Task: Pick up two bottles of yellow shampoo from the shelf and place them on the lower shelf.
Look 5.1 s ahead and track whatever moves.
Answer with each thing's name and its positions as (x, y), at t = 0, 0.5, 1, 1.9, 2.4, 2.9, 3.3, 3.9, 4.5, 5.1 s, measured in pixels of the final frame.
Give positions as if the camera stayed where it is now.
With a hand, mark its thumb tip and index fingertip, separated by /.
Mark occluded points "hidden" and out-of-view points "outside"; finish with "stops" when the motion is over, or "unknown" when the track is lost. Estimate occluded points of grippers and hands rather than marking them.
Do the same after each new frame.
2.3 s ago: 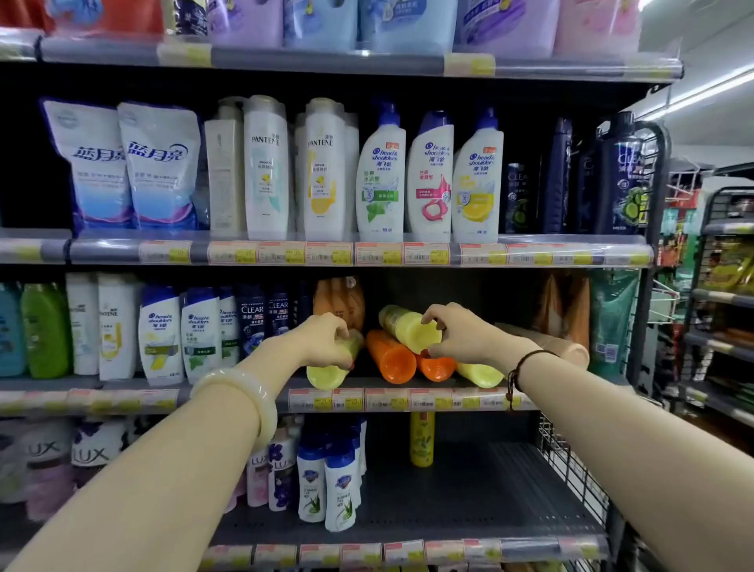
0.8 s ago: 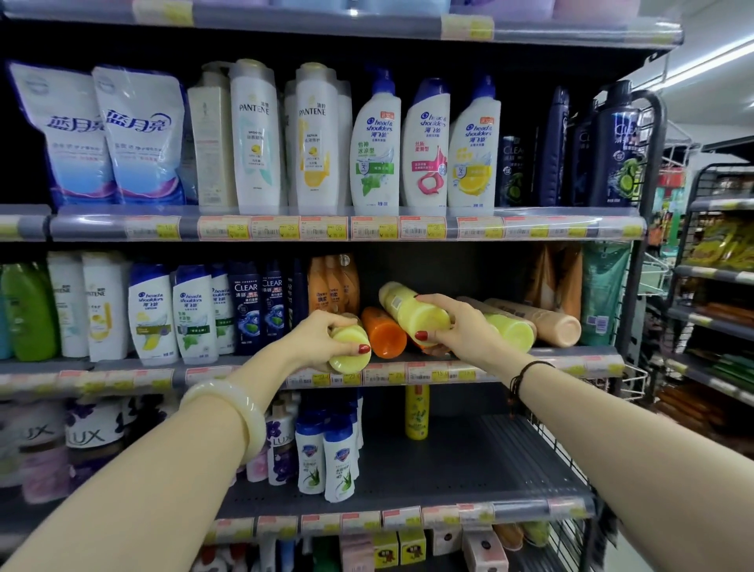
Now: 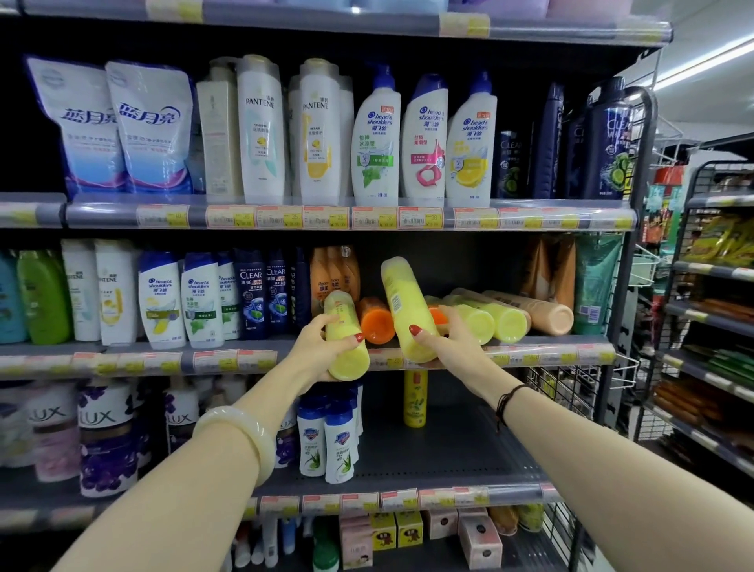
yellow shampoo bottle: (344, 336) (348, 337) (357, 344) (397, 400) (400, 433) (401, 426) (398, 417) (393, 417) (400, 397) (400, 397)
yellow shampoo bottle: (409, 309) (409, 323) (409, 337) (427, 398) (423, 428) (420, 423) (415, 414) (411, 413) (419, 411) (419, 411)
left hand: (359, 340)/(341, 318) (365, 357)/(336, 342) (365, 365)/(349, 355) (393, 428)/(381, 384) (396, 453)/(381, 413) (397, 443)/(382, 411) (393, 430)/(379, 404) (391, 428)/(378, 404) (392, 448)/(382, 435) (425, 425)/(422, 412)
right hand: (411, 329)/(430, 307) (393, 360)/(414, 335) (398, 366)/(412, 352) (414, 432)/(413, 395) (416, 458)/(414, 419) (412, 447)/(414, 417) (406, 436)/(411, 412) (404, 436)/(409, 411) (422, 447)/(424, 431) (460, 426)/(457, 410)

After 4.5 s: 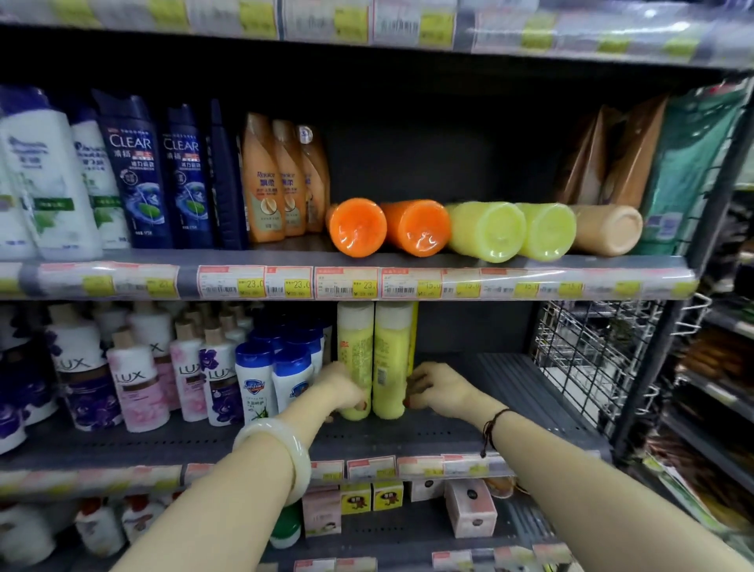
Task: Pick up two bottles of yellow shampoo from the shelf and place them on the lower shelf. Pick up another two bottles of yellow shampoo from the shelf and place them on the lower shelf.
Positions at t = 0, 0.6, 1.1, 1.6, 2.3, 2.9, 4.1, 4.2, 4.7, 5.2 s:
yellow shampoo bottle: (484, 230) (484, 230) (484, 230) (483, 229) (473, 228) (482, 232) (473, 235) (476, 238) (472, 259) (474, 268)
yellow shampoo bottle: (543, 231) (543, 231) (543, 231) (534, 219) (522, 224) (546, 226) (532, 247) (533, 252) (530, 274) (532, 279)
left hand: (364, 406)/(353, 388) (406, 381)/(403, 362) (485, 236)/(484, 225) (494, 233)/(489, 198) (492, 239)/(490, 202) (501, 239)/(500, 199) (506, 286)/(463, 207) (515, 294)/(474, 209) (503, 285)/(460, 267) (498, 304)/(458, 274)
right hand: (404, 405)/(408, 384) (461, 384)/(456, 359) (548, 253)/(540, 233) (561, 237)/(539, 202) (543, 243)/(524, 199) (559, 247)/(543, 198) (534, 252)/(530, 267) (535, 266)/(542, 269) (518, 324)/(533, 290) (524, 307)/(530, 294)

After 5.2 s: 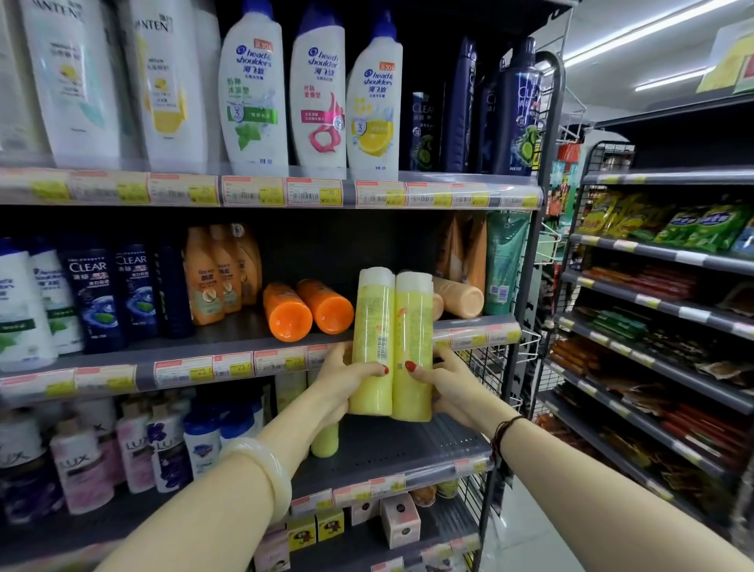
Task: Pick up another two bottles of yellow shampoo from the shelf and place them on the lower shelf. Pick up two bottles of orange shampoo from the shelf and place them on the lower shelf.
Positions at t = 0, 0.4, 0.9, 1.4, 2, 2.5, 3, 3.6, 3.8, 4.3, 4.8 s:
yellow shampoo bottle: (373, 342) (359, 334) (314, 383) (303, 430) (293, 427) (290, 429) stops
yellow shampoo bottle: (412, 347) (402, 333) (358, 378) (342, 425) (329, 422) (325, 422) stops
left hand: (388, 370)/(364, 345) (375, 355)/(353, 330) (328, 421)/(313, 366) (319, 467)/(298, 420) (305, 458)/(286, 421) (301, 458)/(286, 424) (304, 459)/(289, 425) (284, 461)/(280, 446) (280, 448)/(283, 432) (300, 374)/(301, 357) (286, 315)/(288, 291)
right hand: (407, 369)/(414, 355) (397, 364)/(404, 329) (347, 419)/(353, 359) (338, 464)/(340, 416) (323, 453)/(329, 413) (318, 452)/(328, 413) (321, 450)/(334, 419) (333, 447)/(339, 432) (335, 447)/(336, 427) (336, 370)/(334, 344) (345, 310)/(339, 279)

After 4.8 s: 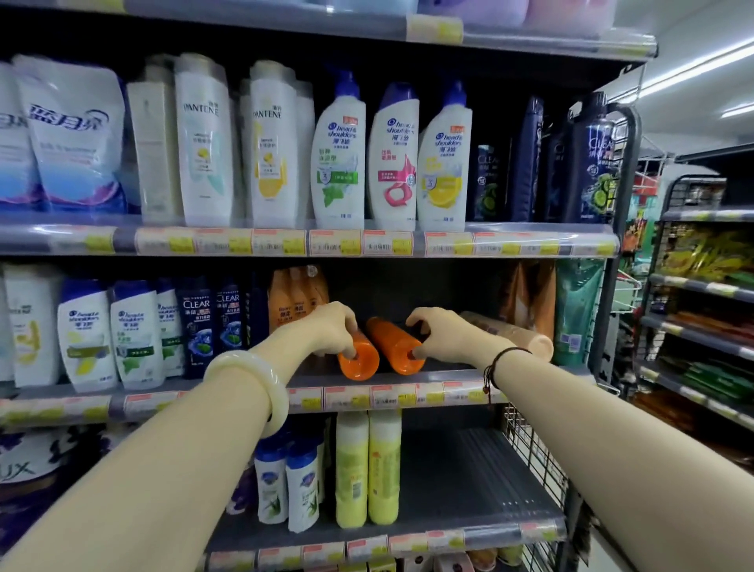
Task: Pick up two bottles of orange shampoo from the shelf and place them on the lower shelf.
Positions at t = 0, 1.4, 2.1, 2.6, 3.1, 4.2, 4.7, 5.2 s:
orange shampoo bottle: (357, 353) (366, 358) (363, 369) (360, 374) (359, 376) (367, 419) (413, 454) (439, 461)
orange shampoo bottle: (395, 344) (401, 351) (402, 366) (399, 369) (401, 374) (409, 415) (453, 447) (478, 454)
left hand: (356, 356)/(358, 332) (371, 363)/(374, 331) (374, 395)/(375, 352) (385, 402)/(359, 350) (373, 400)/(336, 356) (378, 450)/(360, 396) (421, 484)/(402, 425) (446, 494)/(429, 435)
right hand: (411, 354)/(405, 322) (402, 356)/(391, 329) (402, 389)/(405, 342) (394, 388)/(409, 358) (392, 401)/(412, 377) (401, 445)/(415, 400) (446, 485)/(450, 431) (467, 490)/(471, 438)

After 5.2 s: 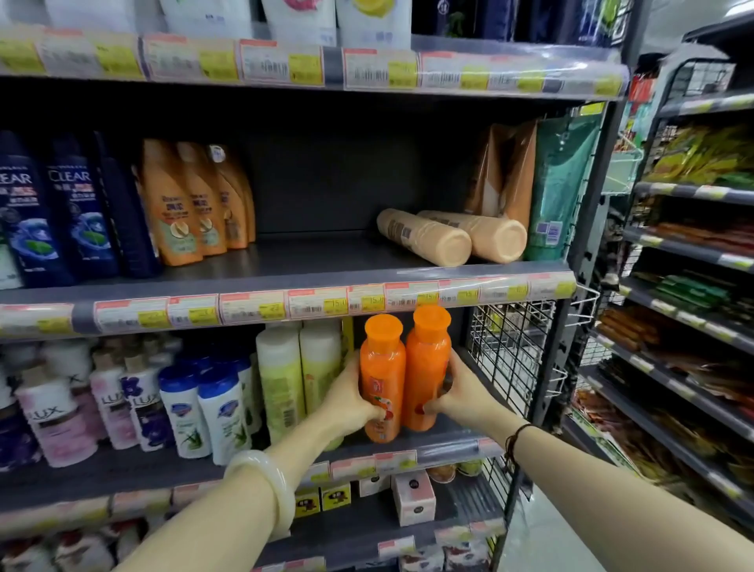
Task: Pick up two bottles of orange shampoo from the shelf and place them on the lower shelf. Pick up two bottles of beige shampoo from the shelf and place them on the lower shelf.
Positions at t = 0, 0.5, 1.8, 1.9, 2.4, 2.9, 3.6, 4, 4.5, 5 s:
orange shampoo bottle: (382, 379) (390, 373) (397, 368) stops
orange shampoo bottle: (426, 368) (427, 366) (440, 357) stops
beige shampoo bottle: (482, 235) (482, 235) (482, 235) (482, 235) (482, 235) (482, 235) (474, 233) (470, 235) (464, 232) (480, 236)
left hand: (391, 415)/(375, 353) (393, 404)/(374, 359) (382, 390)/(368, 379) (387, 400)/(376, 390) (447, 377)/(436, 356) (464, 284)/(454, 271) (460, 254)/(450, 227) (447, 250)/(445, 228) (439, 235)/(440, 215) (457, 233)/(460, 212)
right hand: (417, 410)/(424, 353) (414, 402)/(422, 357) (424, 389)/(426, 375) (434, 390)/(432, 377) (471, 367)/(463, 352) (499, 285)/(489, 270) (512, 244)/(486, 217) (499, 246)/(473, 217) (490, 238)/(463, 211) (514, 242)/(479, 213)

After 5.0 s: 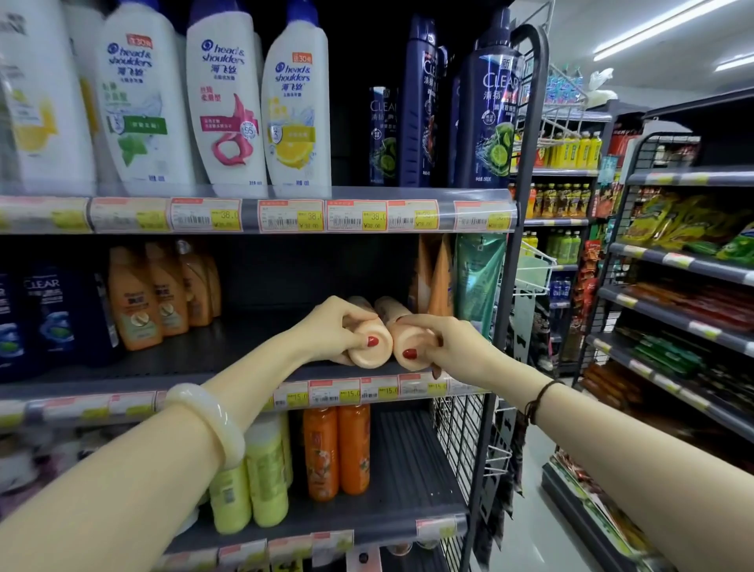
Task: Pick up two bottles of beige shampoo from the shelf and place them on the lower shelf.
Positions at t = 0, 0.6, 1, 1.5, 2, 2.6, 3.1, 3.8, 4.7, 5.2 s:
beige shampoo bottle: (366, 335) (369, 346) (372, 346) (371, 367) (379, 354) (401, 399) (407, 452) (401, 438) (403, 433) (404, 429)
beige shampoo bottle: (405, 334) (409, 346) (412, 347) (416, 367) (427, 359) (445, 389) (447, 445) (434, 438) (435, 434) (435, 427)
left hand: (370, 343)/(380, 317) (381, 364)/(376, 341) (395, 402)/(353, 340) (386, 379)/(364, 371) (389, 381)/(376, 355) (413, 436)/(401, 385) (414, 490)/(403, 439) (406, 464)/(391, 423) (408, 464)/(393, 429) (337, 501)/(335, 485)
right hand: (425, 349)/(396, 320) (413, 372)/(403, 359) (408, 408)/(423, 348) (407, 395)/(421, 378) (417, 387)/(419, 349) (436, 428)/(437, 377) (438, 484)/(440, 437) (424, 462)/(433, 429) (426, 458)/(439, 436) (385, 493)/(395, 477)

